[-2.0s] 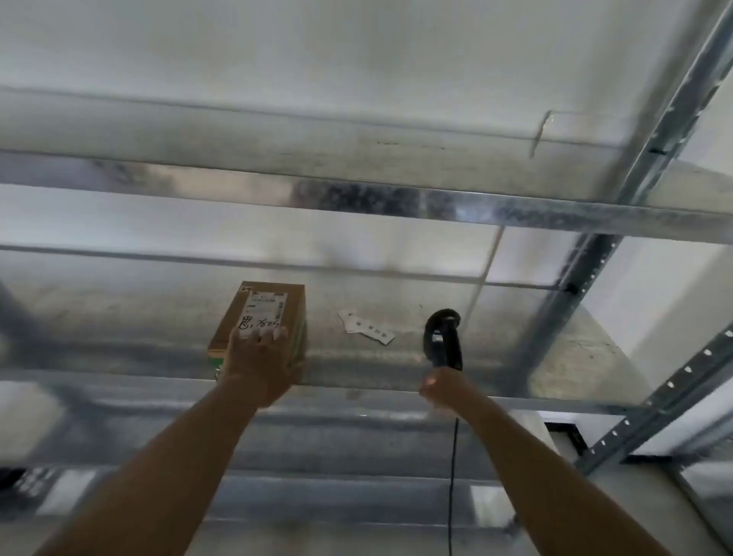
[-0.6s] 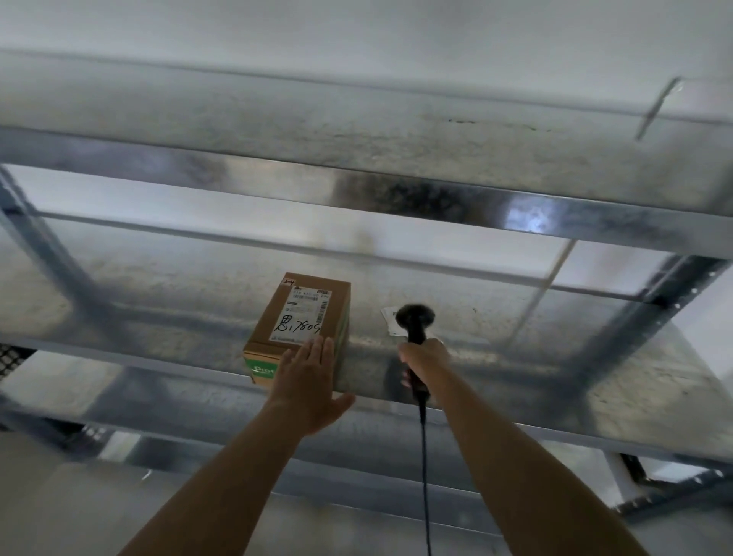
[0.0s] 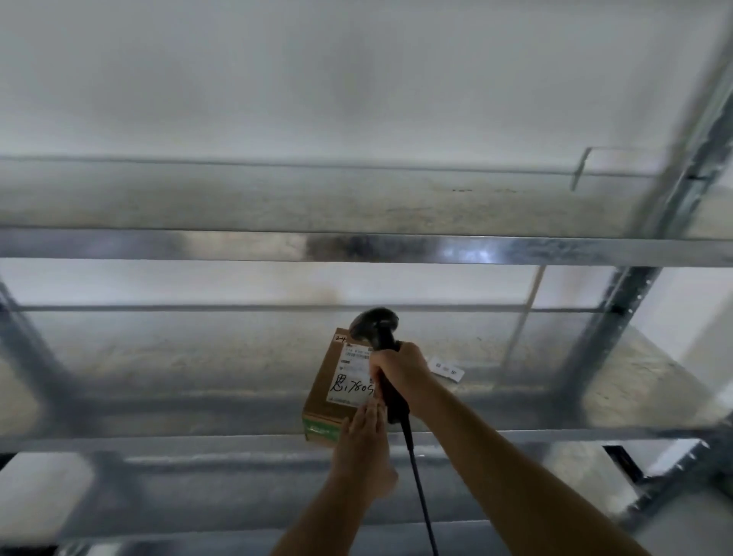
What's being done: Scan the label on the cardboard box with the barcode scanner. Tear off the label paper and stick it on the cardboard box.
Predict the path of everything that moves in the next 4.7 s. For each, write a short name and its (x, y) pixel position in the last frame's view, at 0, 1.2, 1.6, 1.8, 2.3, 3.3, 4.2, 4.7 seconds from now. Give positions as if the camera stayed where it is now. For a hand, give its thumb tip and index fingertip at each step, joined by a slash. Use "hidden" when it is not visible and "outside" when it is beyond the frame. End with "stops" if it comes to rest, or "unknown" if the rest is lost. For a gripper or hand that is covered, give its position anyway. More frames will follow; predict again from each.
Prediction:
brown cardboard box: (341, 384) (353, 393) (350, 393) (352, 393) (351, 392) (357, 373) (369, 367) (369, 367)
black barcode scanner: (384, 353) (378, 362) (377, 361) (380, 361) (380, 358) (494, 348) (513, 376) (516, 375)
left hand: (388, 461)/(382, 395) (396, 534)/(375, 448) (395, 503)/(378, 436) (395, 504)/(373, 435) (397, 496)/(376, 430) (412, 427)/(392, 372) (438, 395)/(404, 358) (435, 400)/(405, 360)
right hand: (371, 375)/(368, 370) (374, 374)/(375, 373) (376, 372)/(376, 371) (378, 373)/(379, 373) (382, 372)/(380, 370) (480, 360)/(487, 357) (498, 382)/(512, 377) (504, 378)/(514, 380)

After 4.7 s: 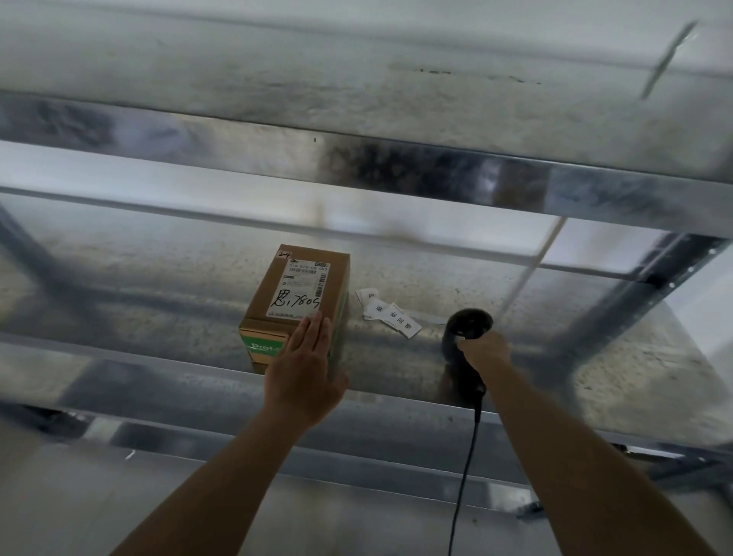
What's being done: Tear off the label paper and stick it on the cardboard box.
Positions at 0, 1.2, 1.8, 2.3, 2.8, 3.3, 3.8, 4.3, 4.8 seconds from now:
white sticker label with printed characters: (396, 319) (390, 314) (398, 324) (399, 328) (387, 380) (362, 267) (269, 262) (205, 265) (175, 266)
left hand: (349, 361)/(325, 308) (341, 372)/(324, 306) (342, 374)/(325, 307) (343, 378)/(325, 310) (346, 355)/(330, 314) (327, 264)/(331, 280) (245, 266)/(242, 272) (166, 266)/(169, 274) (142, 263)/(133, 270)
right hand: (463, 344)/(478, 347) (410, 332)/(412, 322) (413, 350)/(423, 336) (410, 351)/(420, 336) (407, 432)/(403, 400) (393, 285)/(386, 259) (347, 254)/(334, 262) (240, 268)/(233, 284) (219, 271)/(194, 290)

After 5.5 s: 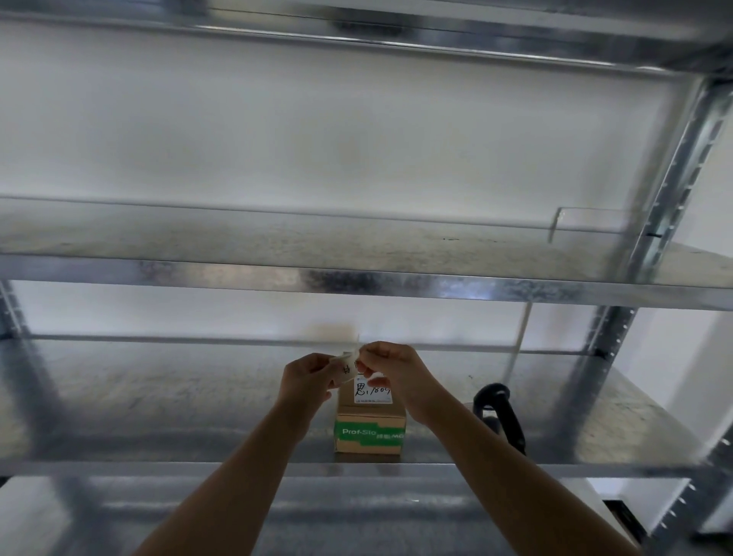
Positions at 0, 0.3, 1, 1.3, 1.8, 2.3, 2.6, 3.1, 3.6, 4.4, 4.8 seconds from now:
white sticker label with printed characters: (348, 366) (348, 366) (368, 357) (387, 366) (389, 352) (404, 338) (406, 354) (386, 349) (333, 362) (338, 386) (344, 400)
rectangular piece of backing paper: hidden hidden (344, 364) (348, 358) (336, 362) (300, 390) (318, 404) (321, 412) stops
left hand: (344, 362)/(343, 365) (342, 365)/(335, 358) (335, 368)/(336, 369) (331, 366)/(332, 366) (318, 365)/(321, 368) (289, 393)/(293, 402) (312, 416)/(314, 420) (331, 355)/(333, 359) (331, 351)/(331, 356) (331, 372)/(332, 375) (338, 390)/(337, 390)
right hand: (361, 355)/(355, 367) (358, 366)/(351, 376) (389, 361)/(383, 371) (412, 363)/(402, 373) (412, 353)/(399, 355) (426, 336)/(415, 337) (429, 352)/(416, 353) (395, 340)/(386, 350) (324, 351)/(319, 363) (328, 372)/(324, 379) (332, 387)/(338, 395)

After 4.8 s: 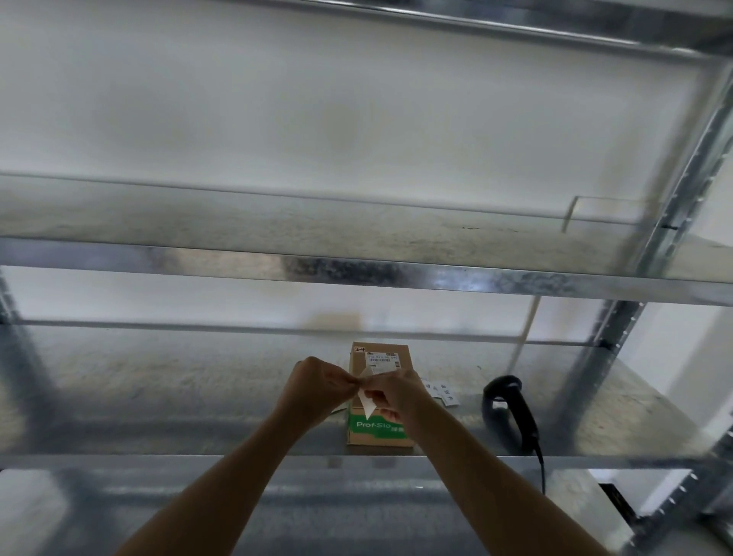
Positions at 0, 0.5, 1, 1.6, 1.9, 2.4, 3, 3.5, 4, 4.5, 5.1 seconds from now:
white sticker label with printed characters: (366, 395) (376, 385) (382, 340) (421, 356) (433, 353) (419, 361) (429, 354) (406, 326) (381, 339) (379, 342) (376, 344)
small curled scrap of backing paper: hidden hidden (423, 356) (470, 402) (459, 408) stops
left hand: (360, 385)/(359, 385) (360, 375)/(362, 376) (358, 333)/(365, 340) (407, 346)/(410, 349) (418, 355)/(420, 353) (406, 369)/(405, 367) (394, 414)/(393, 389) (410, 491)/(395, 412) (407, 493)/(396, 427) (427, 501)/(397, 432) (429, 500)/(399, 432)
right hand: (354, 382)/(362, 391) (374, 369)/(370, 375) (446, 373)/(451, 380) (481, 396)/(477, 399) (474, 398)/(469, 397) (430, 345)/(423, 358) (444, 351)/(444, 353) (421, 330)/(420, 331) (390, 340)/(396, 342) stops

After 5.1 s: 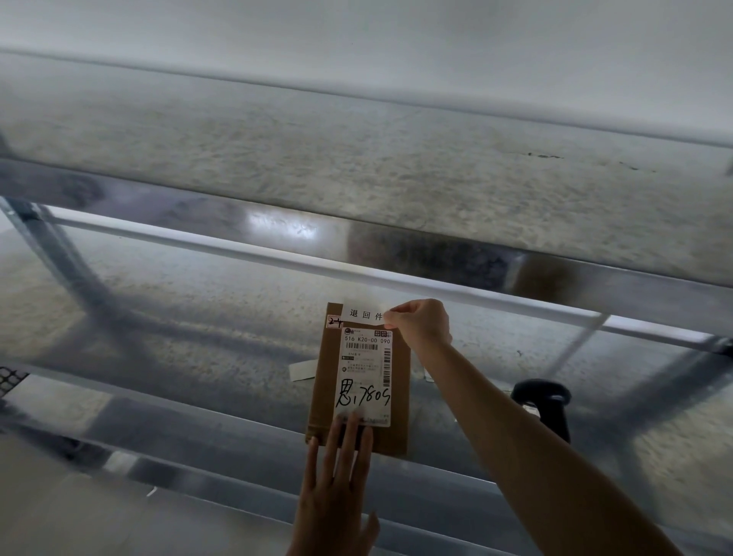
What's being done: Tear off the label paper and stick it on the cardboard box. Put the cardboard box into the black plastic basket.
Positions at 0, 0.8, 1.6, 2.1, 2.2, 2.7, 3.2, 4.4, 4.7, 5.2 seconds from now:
brown cardboard box: (361, 378) (361, 378) (363, 379) (369, 372) (369, 372) (374, 370) (373, 369) (144, 356) outside outside
white sticker label with printed characters: (365, 314) (370, 313) (370, 315) (380, 317) (380, 316) (385, 315) (378, 317) (87, 288) outside outside
left hand: (385, 529)/(369, 433) (380, 525)/(366, 432) (378, 536)/(367, 440) (368, 475)/(369, 404) (364, 449)/(371, 396) (368, 426)/(339, 346) (379, 428)/(343, 349) (91, 473)/(46, 382) outside outside
right hand: (383, 311)/(385, 320) (372, 325)/(379, 308) (406, 344)/(425, 315) (384, 370)/(393, 355) (381, 369)/(395, 353) (369, 438)/(410, 345) (376, 434)/(399, 348) (114, 468)/(135, 352) outside outside

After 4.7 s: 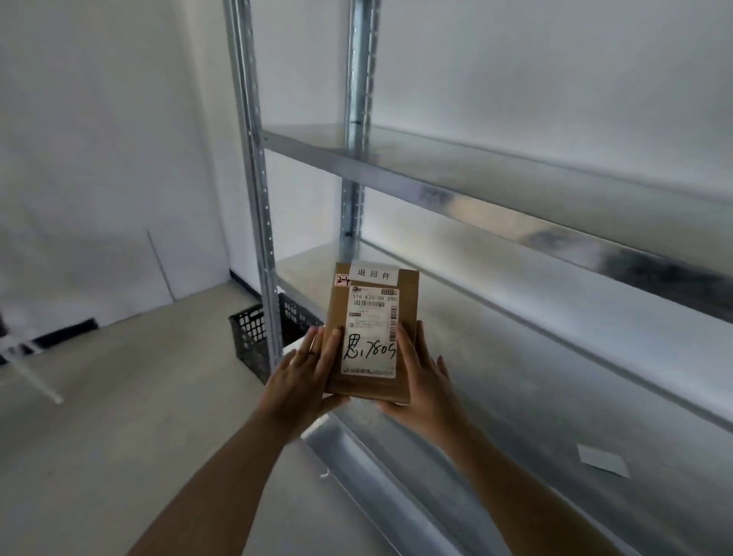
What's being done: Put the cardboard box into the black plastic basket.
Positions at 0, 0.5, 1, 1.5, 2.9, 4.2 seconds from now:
brown cardboard box: (372, 332) (234, 249) (158, 209) (218, 200) (268, 307) (280, 338)
white sticker label with printed characters: (373, 274) (229, 208) (158, 179) (225, 178) (275, 293) (286, 325)
left hand: (349, 397)/(333, 329) (228, 290)/(205, 253) (148, 236)/(133, 207) (203, 222)/(204, 198) (254, 316)/(263, 302) (264, 343)/(277, 337)
right hand: (370, 400)/(400, 322) (237, 292)/(253, 236) (155, 244)/(175, 204) (205, 222)/(228, 196) (257, 323)/(276, 307) (273, 355)/(285, 343)

